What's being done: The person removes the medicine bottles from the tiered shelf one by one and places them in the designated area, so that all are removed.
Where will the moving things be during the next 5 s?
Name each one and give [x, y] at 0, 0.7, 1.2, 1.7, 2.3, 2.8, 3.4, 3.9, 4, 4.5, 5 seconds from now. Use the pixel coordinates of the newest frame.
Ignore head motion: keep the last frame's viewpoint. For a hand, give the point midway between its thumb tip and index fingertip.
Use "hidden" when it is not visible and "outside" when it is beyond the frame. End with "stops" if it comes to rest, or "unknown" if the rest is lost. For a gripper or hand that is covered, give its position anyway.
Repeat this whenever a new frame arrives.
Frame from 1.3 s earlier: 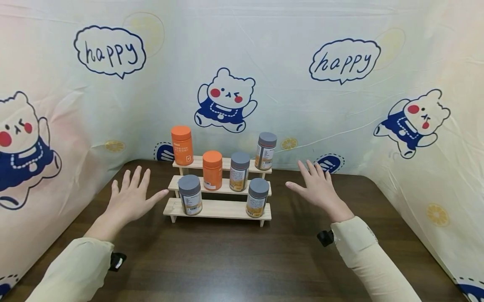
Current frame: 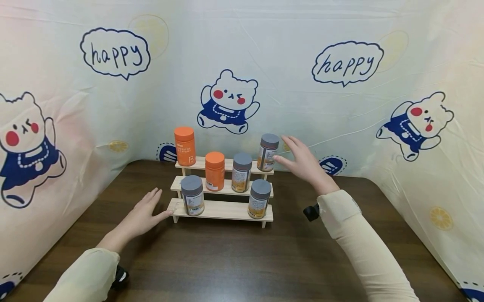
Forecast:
gray-capped medicine bottle: [268, 153] [268, 153] [266, 153] [267, 153] [267, 153] [273, 154] [287, 156] [293, 165] [293, 167] [293, 177] [293, 184]
left hand: [159, 201] [164, 206] stops
right hand: [270, 146] [261, 141] [261, 140] [261, 140] [261, 139] [267, 141] [283, 143] [288, 153] [289, 155] [288, 167] [287, 173]

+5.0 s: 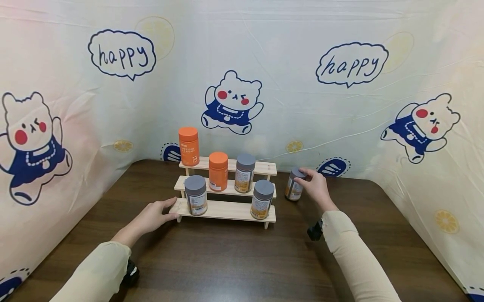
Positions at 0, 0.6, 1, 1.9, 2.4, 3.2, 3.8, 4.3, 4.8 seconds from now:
right hand: [290, 174] [290, 176] [291, 176] [291, 176] [289, 162] [267, 143] [248, 135] [230, 129] [211, 128]

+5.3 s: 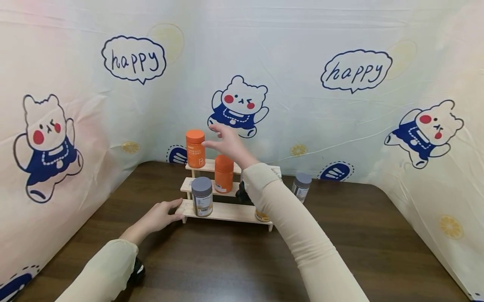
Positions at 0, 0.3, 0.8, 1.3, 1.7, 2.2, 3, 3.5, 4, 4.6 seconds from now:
orange medicine bottle: [196, 149] [196, 149] [196, 149] [196, 149] [197, 149] [198, 150] [208, 138] [230, 129] [253, 131] [283, 140]
right hand: [197, 134] [190, 136] [187, 137] [185, 138] [186, 139] [188, 139] [201, 125] [227, 115] [251, 118] [282, 127]

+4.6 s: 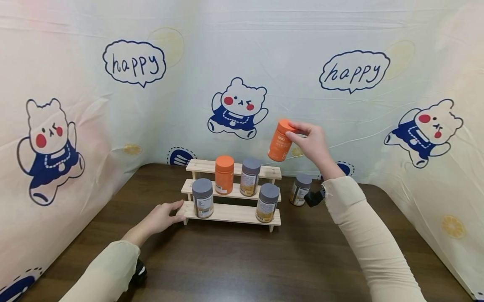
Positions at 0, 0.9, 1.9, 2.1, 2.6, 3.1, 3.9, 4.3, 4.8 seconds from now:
orange medicine bottle: [282, 141] [319, 160] [325, 187] [324, 190] stops
right hand: [281, 128] [317, 147] [324, 177] [322, 180] [320, 184] [320, 185] [318, 173] [305, 161] [280, 156]

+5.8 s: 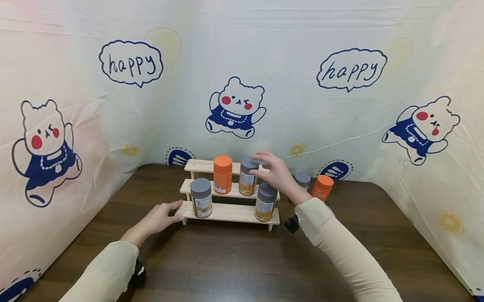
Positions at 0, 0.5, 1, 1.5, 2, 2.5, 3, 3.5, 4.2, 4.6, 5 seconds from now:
gray-capped medicine bottle: [247, 177] [247, 177] [247, 177] [249, 174] [256, 162] [276, 156] [295, 166] [306, 178] [302, 197] [301, 202] [301, 202]
right hand: [244, 164] [239, 167] [239, 167] [241, 164] [251, 151] [273, 145] [294, 155] [304, 167] [298, 187] [296, 192] [296, 193]

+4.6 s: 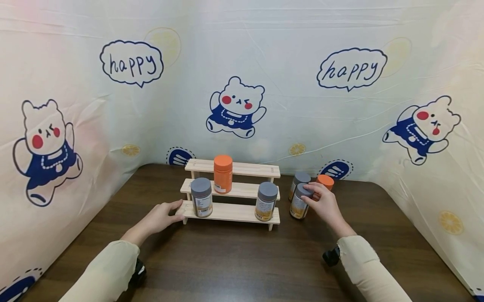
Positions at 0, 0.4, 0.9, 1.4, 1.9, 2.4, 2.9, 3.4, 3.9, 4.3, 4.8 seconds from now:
right hand: [296, 192] [296, 192] [297, 192] [297, 192] [297, 180] [286, 163] [261, 158] [242, 159] [223, 162] [213, 166] [210, 165]

